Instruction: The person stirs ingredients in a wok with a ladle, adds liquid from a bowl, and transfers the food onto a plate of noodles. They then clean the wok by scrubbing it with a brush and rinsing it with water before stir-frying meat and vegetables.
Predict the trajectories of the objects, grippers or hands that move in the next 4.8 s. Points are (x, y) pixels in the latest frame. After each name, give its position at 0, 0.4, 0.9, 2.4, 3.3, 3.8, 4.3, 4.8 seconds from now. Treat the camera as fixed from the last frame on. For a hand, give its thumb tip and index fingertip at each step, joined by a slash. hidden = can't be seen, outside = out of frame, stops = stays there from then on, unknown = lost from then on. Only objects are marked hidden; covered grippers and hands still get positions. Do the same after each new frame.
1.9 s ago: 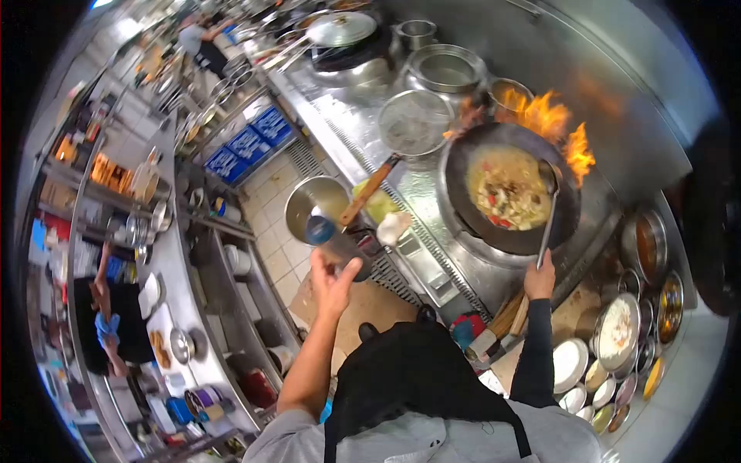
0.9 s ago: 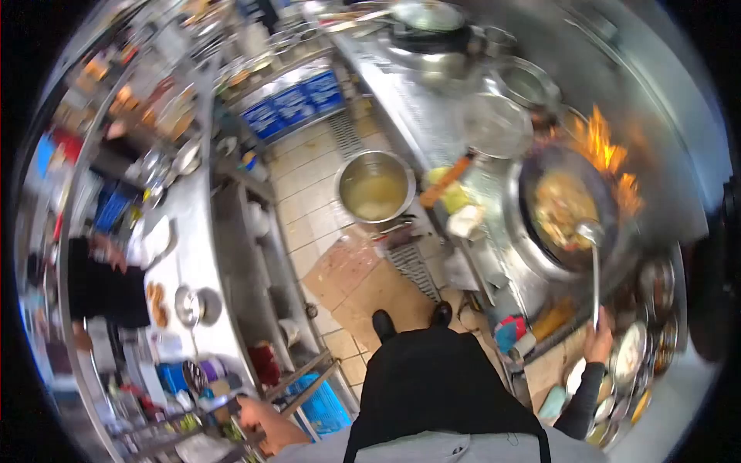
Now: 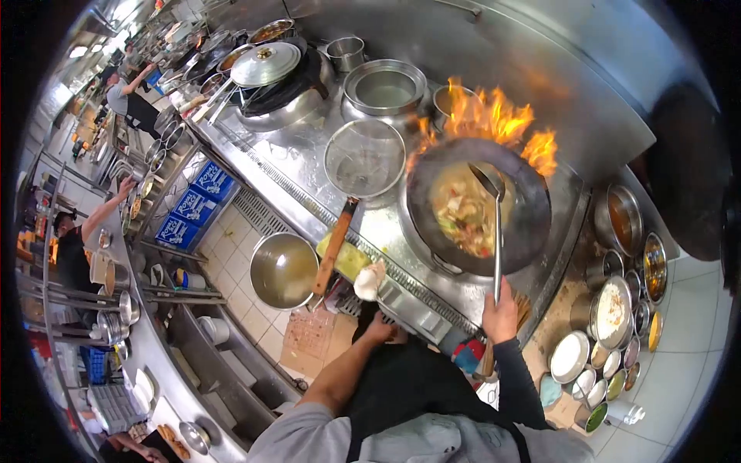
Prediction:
long metal ladle with wooden handle: (498, 249) (375, 115) (358, 116) (550, 403) (543, 407) stops
left hand: (399, 326)/(386, 310) (388, 329)/(387, 325) (381, 327)/(376, 326) (550, 374)/(560, 337) stops
right hand: (491, 293)/(503, 275) (366, 128)/(376, 133) (345, 128)/(350, 131) (525, 428)/(536, 423) (530, 425)/(530, 415) (528, 425)/(528, 414) (529, 427)/(525, 422) (532, 425)/(530, 418)

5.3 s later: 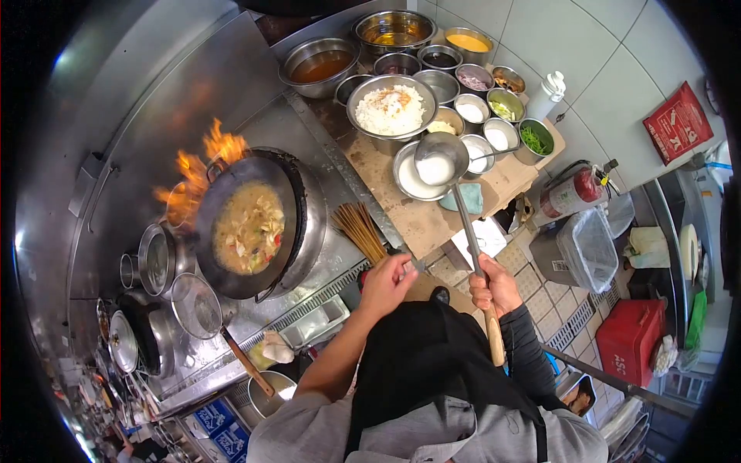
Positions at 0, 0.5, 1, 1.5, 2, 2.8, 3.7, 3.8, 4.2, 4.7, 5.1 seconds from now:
long metal ladle with wooden handle: (468, 229) (467, 230) (473, 231) (449, 247) (270, 281) (270, 259) (276, 260) (273, 263) (257, 253) (289, 235) (280, 256)
left hand: (414, 274)/(406, 258) (399, 310)/(391, 297) (388, 341)/(376, 331) (284, 359)/(266, 363) (284, 351)/(266, 345) (277, 341)/(262, 337) stops
right hand: (483, 256)/(472, 253) (483, 254)/(472, 251) (490, 249)/(478, 248) (476, 266)/(451, 263) (292, 278)/(272, 285) (280, 257)/(275, 263) (287, 262)/(284, 265) (285, 267)/(284, 267) (264, 254)/(264, 257) (294, 244)/(298, 238) (290, 259)/(290, 261)

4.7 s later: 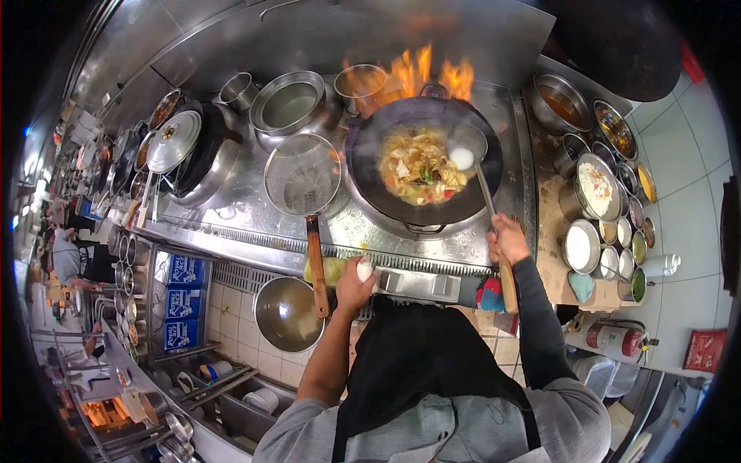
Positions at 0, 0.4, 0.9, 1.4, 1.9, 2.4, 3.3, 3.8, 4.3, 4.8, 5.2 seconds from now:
long metal ladle with wooden handle: (490, 206) (473, 215) (455, 208) (443, 204) (458, 199) (466, 200) (459, 218) (449, 216) (445, 204) (455, 194) (483, 221)
right hand: (494, 217)/(490, 214) (481, 225)/(475, 225) (461, 214)/(456, 210) (450, 214)/(445, 211) (461, 212)/(464, 204) (466, 214)/(468, 202) (469, 223)/(461, 219) (457, 224)/(451, 218) (452, 218)/(452, 210) (458, 214)/(461, 200) (488, 234)/(485, 225)

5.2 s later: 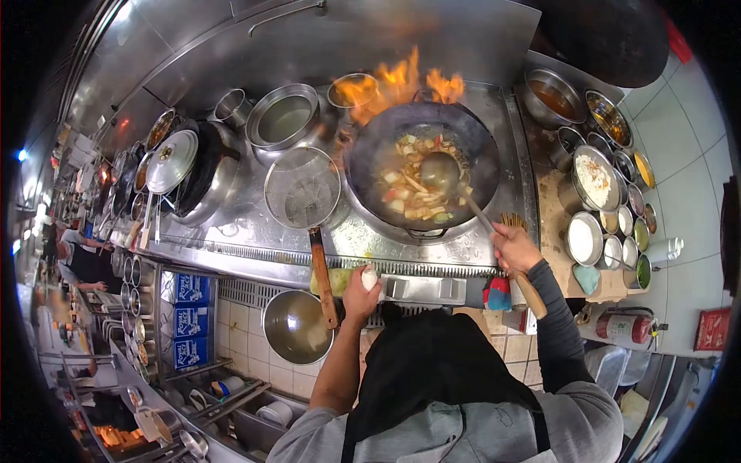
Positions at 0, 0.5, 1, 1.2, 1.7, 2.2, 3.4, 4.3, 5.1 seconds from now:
long metal ladle with wooden handle: (484, 222) (468, 230) (470, 223) (492, 218) (471, 188) (470, 243) (473, 245) (583, 137) (591, 137)
large black wok: (421, 167) (421, 167) (421, 167) (421, 167) (421, 167) (427, 169) (423, 184) (441, 163) (437, 164)
white folded cloth: (369, 278) (369, 279) (369, 278) (369, 277) (404, 255) (418, 241) (414, 263) (409, 241) (408, 240)
left hand: (378, 281)/(365, 267) (379, 282)/(365, 268) (378, 281)/(364, 267) (378, 281)/(364, 267) (386, 239)/(400, 244) (421, 228)/(424, 231) (422, 257)/(420, 255) (413, 232)/(413, 229) (415, 225)/(413, 227)
right hand: (490, 235)/(487, 226) (479, 241)/(474, 233) (476, 245)/(479, 221) (492, 248)/(499, 224) (472, 200)/(476, 179) (497, 288)/(493, 261) (490, 275)/(490, 253) (578, 148)/(579, 149) (587, 144)/(585, 145)

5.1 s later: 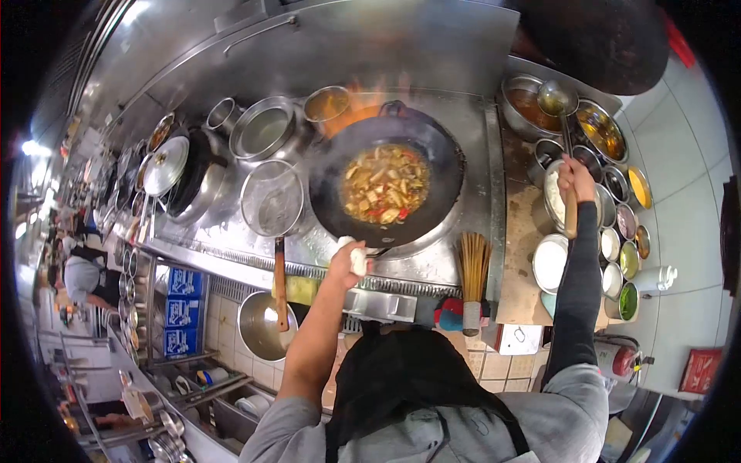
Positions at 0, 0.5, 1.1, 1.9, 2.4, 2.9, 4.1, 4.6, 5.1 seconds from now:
long metal ladle with wooden handle: (567, 150) (431, 215) (415, 246) (417, 254) (431, 260) (439, 278) (412, 294) (400, 286) (408, 271)
large black wok: (386, 182) (368, 192) (368, 203) (364, 217) (368, 214) (368, 184) (367, 202) (367, 217) (368, 211)
white folded cloth: (353, 256) (361, 258) (358, 273) (357, 310) (359, 314) (364, 255) (363, 273) (360, 317) (359, 304)
left hand: (360, 241)/(360, 243) (363, 250)/(363, 250) (361, 263)/(362, 264) (365, 298)/(366, 296) (368, 299)/(368, 296) (369, 246)/(369, 248) (366, 256)/(367, 258) (366, 302)/(367, 300) (367, 292)/(370, 289)
right hand: (562, 158)/(560, 159) (442, 235)/(439, 227) (412, 276)/(415, 256) (410, 291)/(421, 261) (433, 297)/(444, 271) (469, 319)/(463, 288) (415, 330)/(427, 307) (405, 314)/(411, 286) (417, 305)/(422, 278)

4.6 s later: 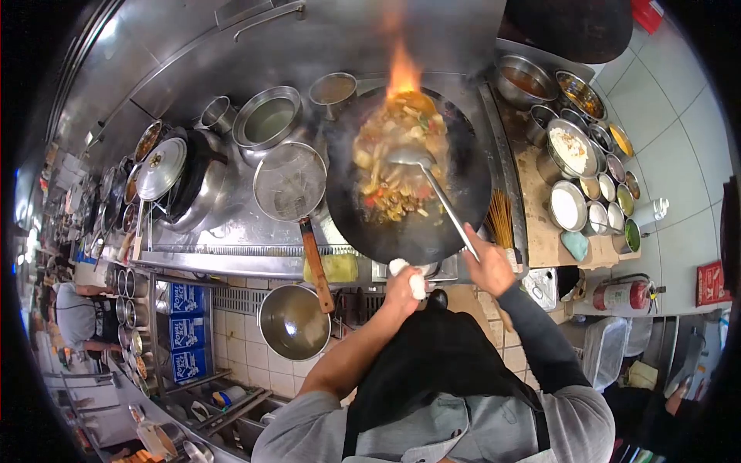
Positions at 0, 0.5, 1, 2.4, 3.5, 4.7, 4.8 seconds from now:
long metal ladle with wooden handle: (459, 228) (461, 215) (503, 225) (476, 212) (479, 208) (469, 211) (445, 216)
large black wok: (408, 176) (406, 172) (400, 150) (407, 164) (405, 172) (406, 164) (415, 168)
white folded cloth: (411, 279) (407, 267) (404, 219) (406, 234) (405, 262) stops
left hand: (416, 261)/(416, 260) (414, 252)/(414, 250) (407, 209)/(409, 211) (410, 225)/(409, 227) (413, 252)/(412, 252) (405, 258)/(396, 248) (407, 258)/(399, 248)
right hand: (468, 255)/(470, 226) (474, 246)/(475, 219) (539, 259)/(527, 229) (482, 255)/(490, 228) (479, 256)/(489, 230) (472, 223)/(476, 210) (451, 223)/(450, 216)

